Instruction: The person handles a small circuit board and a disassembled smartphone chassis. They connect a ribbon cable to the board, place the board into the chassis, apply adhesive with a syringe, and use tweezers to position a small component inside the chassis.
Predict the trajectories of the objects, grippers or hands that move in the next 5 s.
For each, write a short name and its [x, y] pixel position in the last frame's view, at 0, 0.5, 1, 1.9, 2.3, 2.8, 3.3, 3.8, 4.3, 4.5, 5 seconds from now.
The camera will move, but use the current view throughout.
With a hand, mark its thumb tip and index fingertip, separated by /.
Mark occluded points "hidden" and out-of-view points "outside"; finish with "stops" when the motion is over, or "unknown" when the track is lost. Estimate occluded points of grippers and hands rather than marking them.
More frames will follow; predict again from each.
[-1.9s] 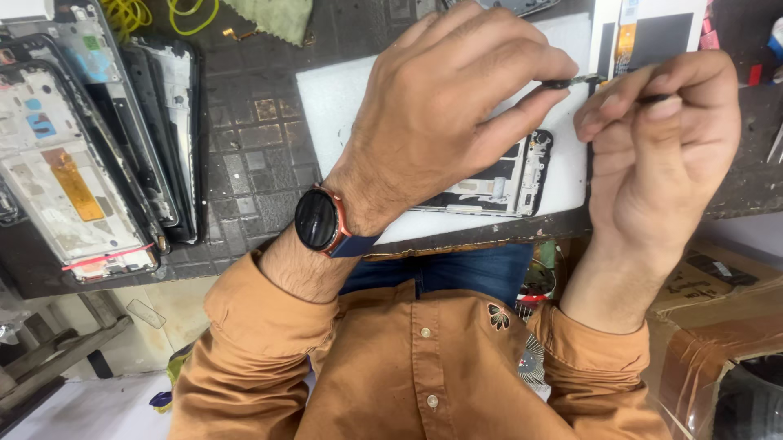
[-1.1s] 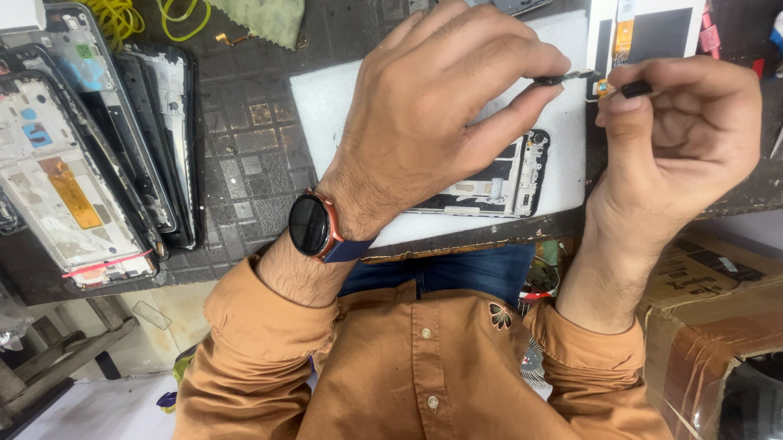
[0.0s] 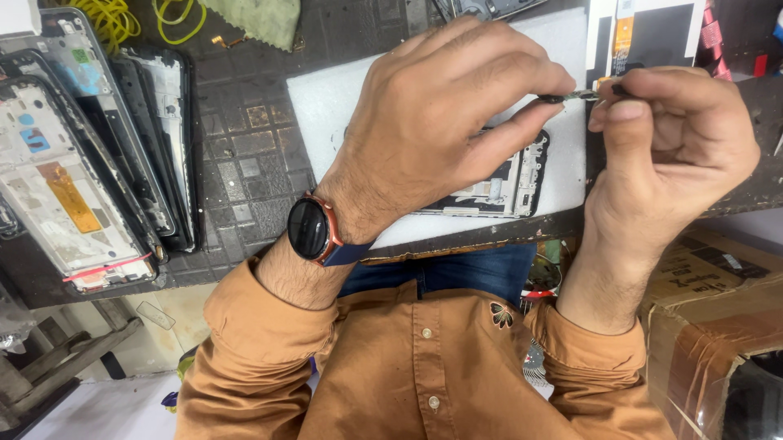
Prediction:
small green circuit board: [570, 97] [579, 99] [576, 96] [564, 113] [570, 115] [569, 123] [568, 129] [571, 129] [568, 127] stops
small black rubber cover: [619, 89] [615, 99] [604, 104] [594, 115] [616, 110] [613, 126] [601, 128] [602, 132] [600, 127] [597, 128] [591, 134]
left hand: [546, 110]/[557, 85] [538, 113]/[551, 93] [528, 120]/[548, 95] [560, 134]/[565, 99] [566, 132]/[571, 102] [567, 143]/[574, 112] [569, 151]/[574, 120] [572, 150]/[572, 123] [573, 148]/[574, 120] [570, 148]/[579, 118] [569, 144]/[570, 114]
right hand: [622, 96]/[639, 97] [620, 107]/[636, 103] [609, 108]/[621, 102] [595, 121]/[629, 117] [622, 128]/[636, 117] [631, 135]/[637, 125] [617, 144]/[619, 130] [620, 152]/[618, 133] [612, 148]/[616, 127] [614, 146]/[613, 129] [609, 155]/[610, 137]

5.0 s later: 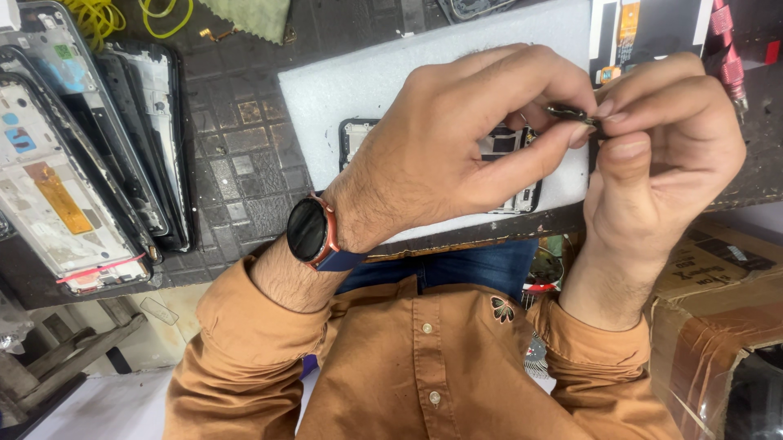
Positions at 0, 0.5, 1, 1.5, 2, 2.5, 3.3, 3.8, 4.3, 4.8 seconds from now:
small green circuit board: [574, 115] [576, 119] [586, 122] [590, 131] [584, 150] [593, 133] [589, 129] [592, 127] [594, 133] [604, 117]
small black rubber cover: [599, 126] [600, 123] [605, 125] [608, 129] [614, 131] [620, 134] [612, 126] stops
left hand: [578, 138]/[579, 106] [579, 139]/[574, 112] [580, 140]/[588, 109] [578, 142]/[607, 109] [573, 155]/[605, 134] [577, 147]/[608, 116] [560, 138]/[617, 101] [560, 135]/[615, 104] [579, 154]/[605, 118] [586, 140]/[597, 100]
right hand: [619, 150]/[619, 129] [609, 144]/[622, 127] [595, 147]/[626, 118] [589, 139]/[623, 113] [587, 139]/[631, 115] [625, 167]/[661, 119] [627, 144]/[648, 118] [637, 137]/[651, 117] [645, 137]/[653, 117] [633, 136]/[662, 119]

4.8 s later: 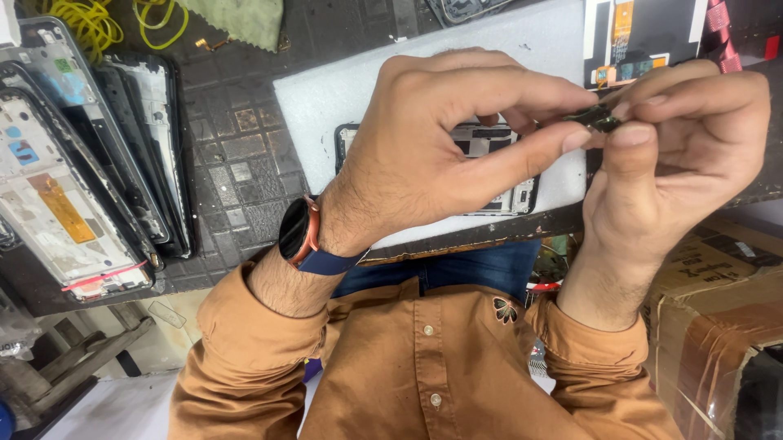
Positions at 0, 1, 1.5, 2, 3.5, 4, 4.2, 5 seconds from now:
small green circuit board: [593, 117] [597, 114] [592, 123] [587, 120] [597, 106] [600, 105] [594, 96] [594, 101]
small black rubber cover: [607, 123] [604, 124] [597, 129] [596, 131] [620, 113] stops
left hand: [574, 141]/[583, 101] [568, 119]/[586, 80] [567, 123]/[571, 104] [564, 107]/[571, 88] [574, 101]/[560, 112] [582, 113]/[560, 117] [587, 120]/[563, 117] [577, 120]/[586, 84]
right hand: [623, 135]/[654, 118] [620, 124]/[655, 116] [610, 134]/[647, 115] [585, 152]/[646, 118] [632, 138]/[638, 117] [632, 140]/[640, 119] [630, 144]/[635, 122] [629, 138]/[643, 112]

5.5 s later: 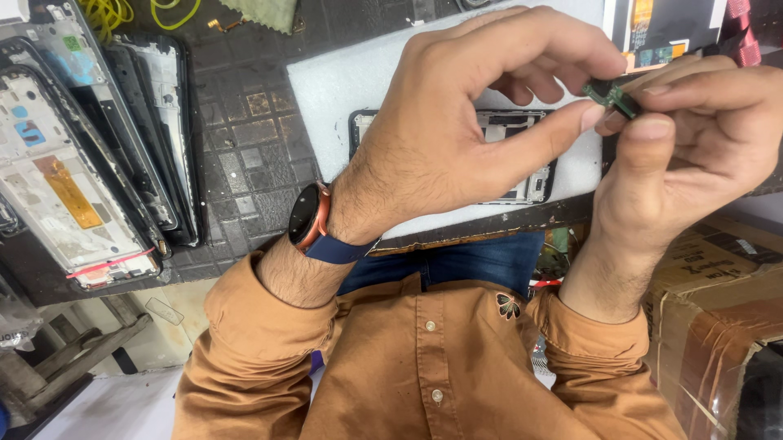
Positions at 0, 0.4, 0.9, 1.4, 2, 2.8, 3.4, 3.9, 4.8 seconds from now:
small green circuit board: [608, 97] [598, 92] [574, 117] [550, 139] [545, 142] [543, 153] [542, 148] [537, 152] [549, 149]
small black rubber cover: [626, 106] [615, 110] [583, 135] hidden hidden hidden hidden hidden hidden
left hand: [592, 121]/[600, 72] [580, 105]/[604, 60] [562, 127]/[596, 90] [540, 150]/[568, 132] [529, 145]/[550, 132] [532, 145]/[540, 138] [541, 133]/[540, 129] [537, 156]/[527, 154] [491, 151]/[512, 156]
right hand: [655, 141]/[664, 102] [679, 138]/[669, 106] [707, 129]/[671, 104] [731, 127]/[677, 107] [756, 124]/[678, 113] [565, 189]/[558, 177] [514, 204]/[539, 165] [478, 235]/[532, 171] [481, 233]/[541, 171]

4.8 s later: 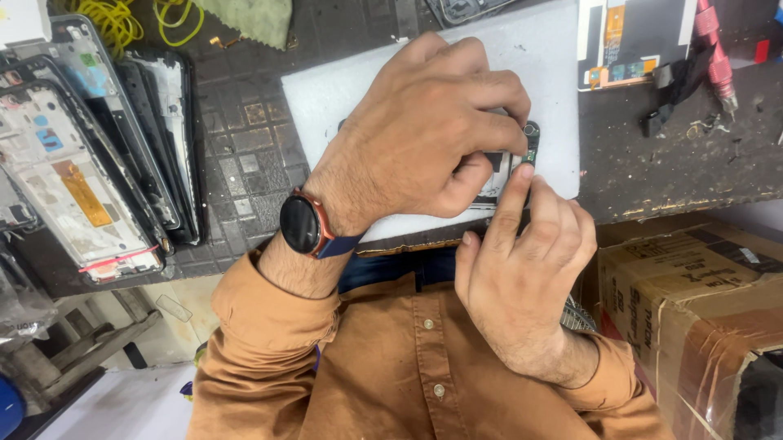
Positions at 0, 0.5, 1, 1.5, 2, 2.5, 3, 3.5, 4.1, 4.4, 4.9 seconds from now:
small green circuit board: [530, 149] [528, 148] [526, 143] [525, 136] [519, 148] [516, 160] [513, 172] [513, 172] [501, 257] [490, 333] [526, 323]
black and silver smartphone chassis: [439, 164] [439, 164] [439, 164] [439, 164] [439, 164] [439, 164] [439, 164] [424, 184] [401, 264] [429, 316] [485, 291]
left hand: [476, 151]/[496, 156] [453, 155]/[495, 151] [454, 150]/[489, 132] [461, 153]/[497, 131] [502, 198]/[508, 120] [498, 220]/[509, 144] [507, 220]/[512, 145] [503, 244]/[510, 169] [433, 353]/[440, 261] outside/[468, 354] [530, 341]/[509, 328]
right hand: [471, 232]/[524, 170] [484, 224]/[535, 160] [489, 222]/[528, 156] [490, 212]/[523, 147] [482, 220]/[525, 162] [483, 224]/[522, 164] [513, 234]/[528, 161] [542, 245]/[560, 204] [459, 267]/[480, 217] [489, 351]/[523, 305] [525, 337]/[563, 300]

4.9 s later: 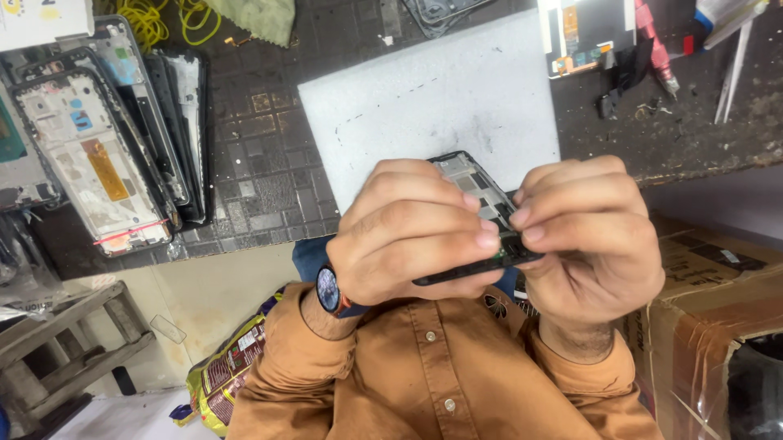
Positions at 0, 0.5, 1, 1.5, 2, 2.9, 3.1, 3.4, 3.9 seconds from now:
small green circuit board: [507, 248] [505, 265] [516, 317] [526, 309] [536, 306] [522, 297] [520, 297] [522, 289] [517, 283]
black and silver smartphone chassis: [467, 210] [457, 210] [446, 217] [422, 219] [429, 283] [413, 226] [413, 224] [411, 223] [409, 233]
left hand: [511, 266]/[488, 237] [478, 271]/[486, 265] [491, 324]/[495, 329] [517, 315]/[521, 326] [452, 344]/[375, 304] [490, 306]/[499, 285] [493, 308]/[495, 273] [504, 306]/[494, 270] [511, 300]/[499, 264]
right hand: [504, 253]/[537, 223] [501, 275]/[523, 249] [494, 338]/[556, 281] [537, 307]/[507, 280] [546, 296]/[519, 294] [567, 293]/[517, 249] [548, 294]/[513, 255] [540, 280]/[509, 261] [527, 276]/[506, 264]

